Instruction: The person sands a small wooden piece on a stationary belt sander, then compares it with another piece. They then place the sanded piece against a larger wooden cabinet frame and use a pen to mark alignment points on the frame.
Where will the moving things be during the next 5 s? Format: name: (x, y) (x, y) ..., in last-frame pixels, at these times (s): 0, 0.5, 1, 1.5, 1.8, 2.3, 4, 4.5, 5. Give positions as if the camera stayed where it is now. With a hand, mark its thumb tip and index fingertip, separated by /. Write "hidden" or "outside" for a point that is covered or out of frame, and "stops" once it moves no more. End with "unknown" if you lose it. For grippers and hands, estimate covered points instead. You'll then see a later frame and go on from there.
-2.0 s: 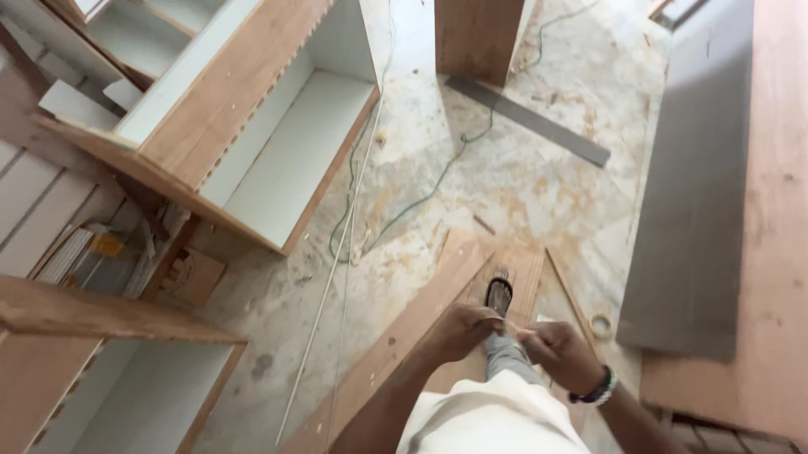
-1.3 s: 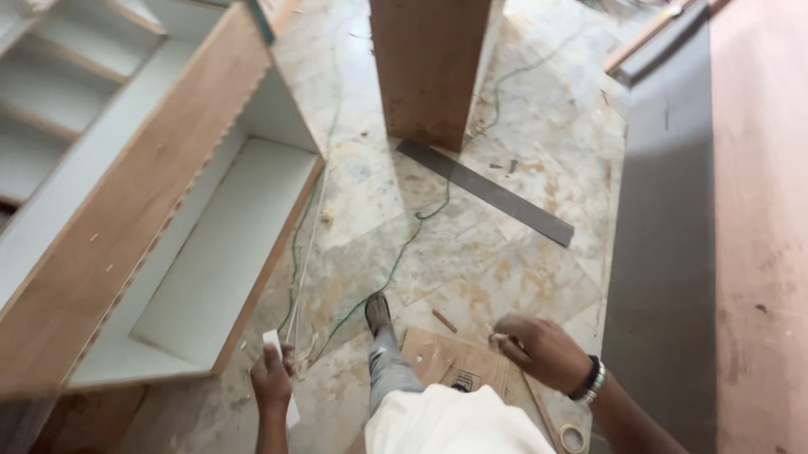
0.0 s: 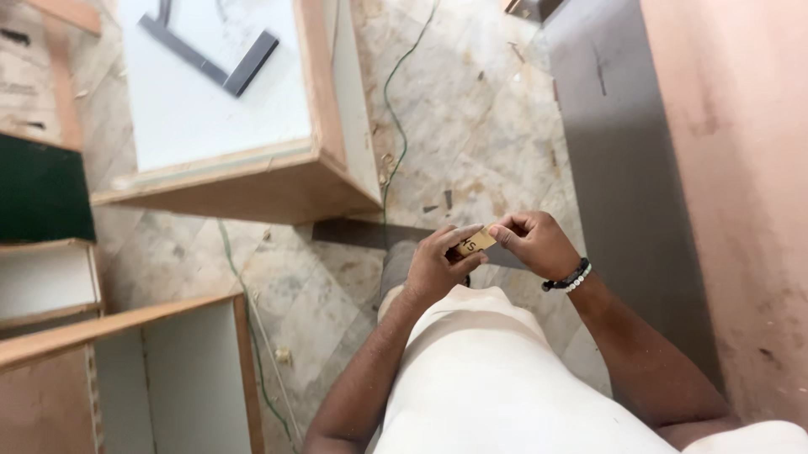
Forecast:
tan-backed laminate strip: (472, 245) (522, 35) outside outside outside outside hidden hidden hidden
left hand: (485, 261)/(478, 226) (515, 51)/(510, 37) outside outside outside outside unknown
right hand: (493, 229)/(500, 239) (583, 56)/(584, 81) outside outside outside outside outside stops

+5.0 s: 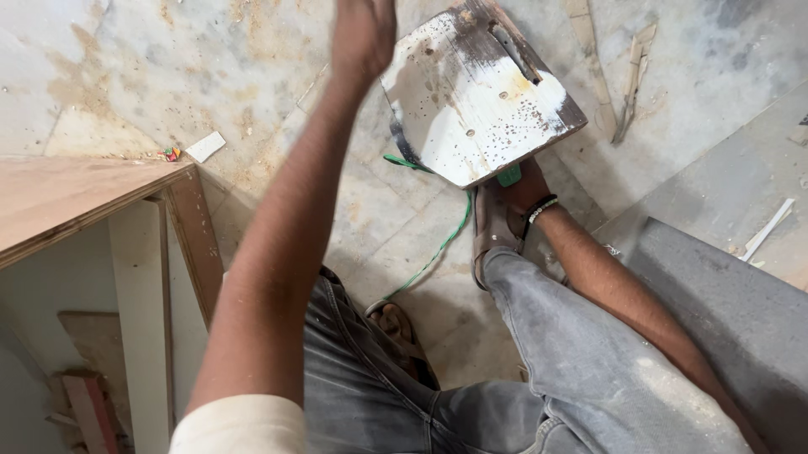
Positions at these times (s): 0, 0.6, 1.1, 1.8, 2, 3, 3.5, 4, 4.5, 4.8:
tan-backed laminate strip: hidden (447, 42) (463, 40) (472, 57) (464, 73) (399, 76) (413, 51) (439, 110) (473, 190) (437, 200)
green power saw with white plate: (482, 96) (491, 103) (491, 101) (490, 100) (491, 99) (499, 84) (502, 80) (494, 92) (489, 119) (489, 119)
right hand: (489, 175)/(500, 146) (493, 182)/(492, 158) (491, 180)/(490, 155) (484, 176)/(490, 148) (478, 179)/(493, 140) (486, 171)/(517, 133) (492, 165)/(520, 131) (496, 171)/(515, 143) (512, 202)/(516, 171) (472, 213)/(473, 194)

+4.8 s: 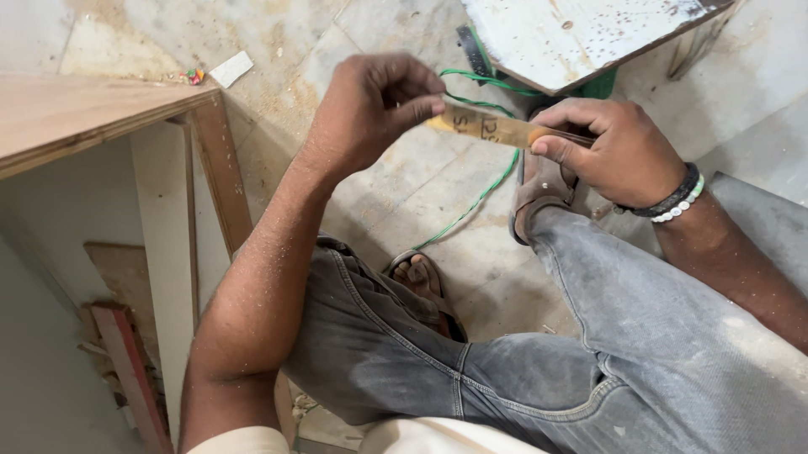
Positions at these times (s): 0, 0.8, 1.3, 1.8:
tan-backed laminate strip: (495, 127) (547, 89) (533, 104) (553, 85)
left hand: (448, 107)/(442, 91) (450, 153)/(445, 150) (490, 176)/(491, 165) (492, 136)/(492, 118)
right hand: (534, 145)/(534, 124) (570, 75)/(580, 48) (518, 123)/(512, 106) (558, 97)/(550, 102)

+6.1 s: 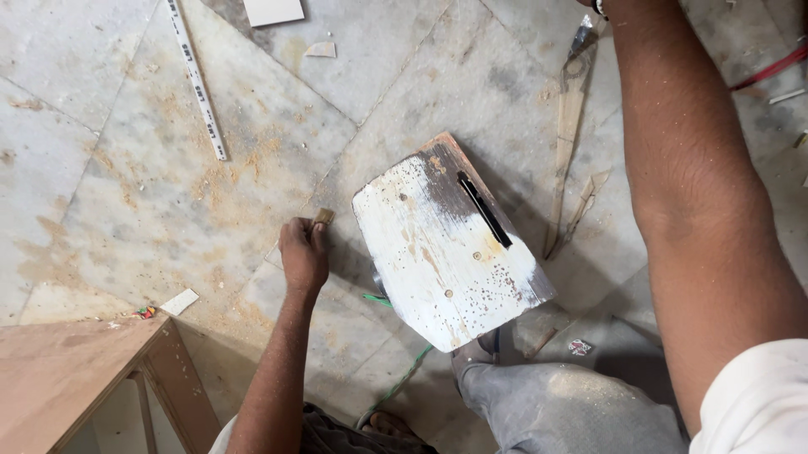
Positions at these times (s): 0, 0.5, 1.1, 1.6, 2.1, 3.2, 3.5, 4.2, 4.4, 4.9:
tan-backed laminate strip: (322, 221) (323, 220) (316, 206) (341, 265) (385, 359) (376, 390) (383, 388) (379, 394) (371, 392) (365, 377)
white-faced laminate strip: hidden hidden (612, 53) (587, 277) (394, 363) hidden hidden hidden hidden hidden
left hand: (319, 226)/(313, 230) (322, 226)/(314, 230) (311, 209)/(310, 214) (321, 254)/(359, 243) (388, 367)/(393, 333) (387, 414)/(383, 374) (390, 406)/(397, 378) (383, 409)/(393, 372) (361, 400)/(391, 387) (355, 380)/(376, 360)

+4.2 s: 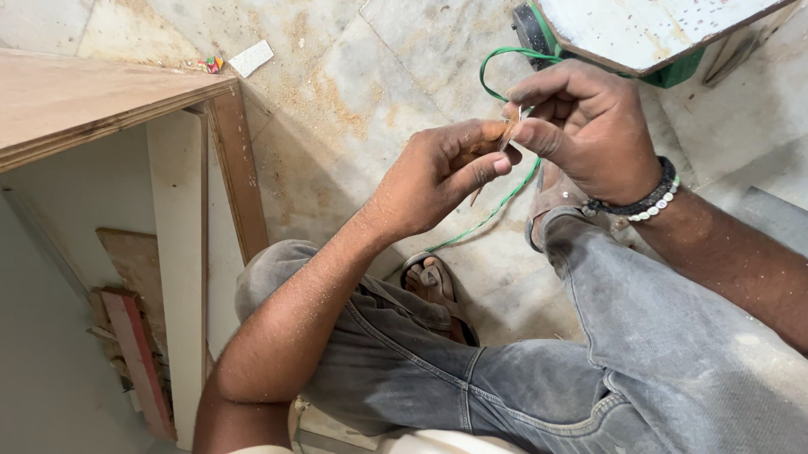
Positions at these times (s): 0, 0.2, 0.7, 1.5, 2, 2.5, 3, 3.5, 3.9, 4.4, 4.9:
tan-backed laminate strip: (501, 146) (491, 144) (486, 126) (490, 130) (501, 130) (486, 136) (452, 127) (352, 60) (397, 75) (473, 122) (449, 104)
white-faced laminate strip: hidden hidden hidden hidden hidden hidden hidden hidden (561, 155) (555, 128) (519, 106)
thin white protective film: hidden hidden hidden hidden hidden hidden (475, 140) (513, 211) (512, 154) (510, 76) (510, 76)
left hand: (503, 165)/(515, 136) (487, 135)/(516, 144) (479, 118)/(499, 114) (495, 150)/(494, 114) (504, 150)/(506, 124) (494, 160)/(484, 141) (443, 100)/(471, 106) (304, 39)/(360, 30) (398, 59)/(421, 45) (509, 156)/(495, 116) (485, 134)/(472, 102)
right hand: (522, 133)/(515, 98) (521, 124)/(529, 108) (536, 104)/(526, 97) (505, 111)/(521, 104) (526, 100)/(540, 106) (502, 110)/(524, 111) (486, 155)/(511, 140) (512, 176)/(507, 164) (579, 113)/(525, 114) (669, 32)/(572, 62) (557, 82)/(563, 75)

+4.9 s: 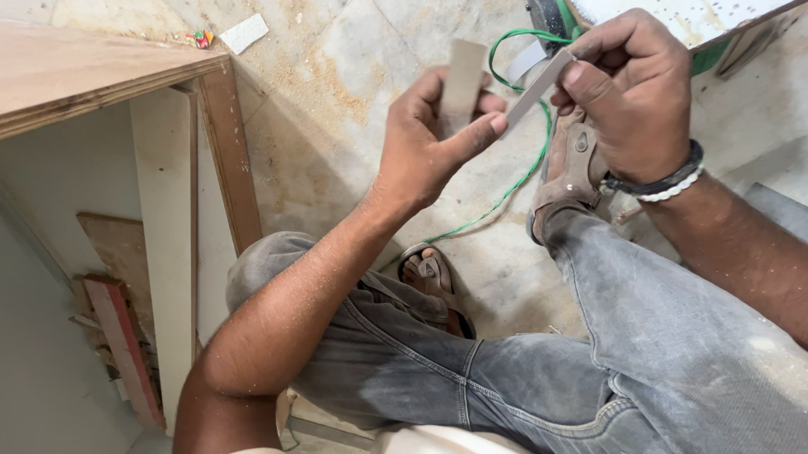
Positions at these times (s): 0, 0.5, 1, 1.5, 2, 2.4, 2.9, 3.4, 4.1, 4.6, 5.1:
tan-backed laminate strip: (461, 88) (473, 115) (479, 117) (474, 121) (477, 120) (479, 121) (475, 128) (473, 122) (476, 117) (466, 113) (464, 114)
white-faced laminate strip: (535, 92) (516, 121) (514, 123) (508, 125) (511, 127) (512, 127) (505, 136) (506, 125) (511, 123) (503, 112) (500, 111)
left hand: (498, 122)/(485, 87) (497, 126)/(501, 105) (501, 131)/(511, 111) (497, 131)/(509, 117) (499, 129)/(508, 123) (500, 130)/(510, 125) (496, 136)/(505, 138) (495, 132)/(502, 131) (503, 122)/(508, 133) (494, 113)/(504, 117) (494, 116)/(501, 116)
right hand: (577, 67)/(583, 60) (554, 83)/(553, 85) (536, 105)/(554, 73) (537, 100)/(556, 77) (533, 100)/(556, 77) (539, 103)/(560, 82) (534, 101)/(548, 87) (532, 91)/(548, 75) (535, 71)/(555, 76) (527, 94)/(533, 61) (515, 95)/(526, 75)

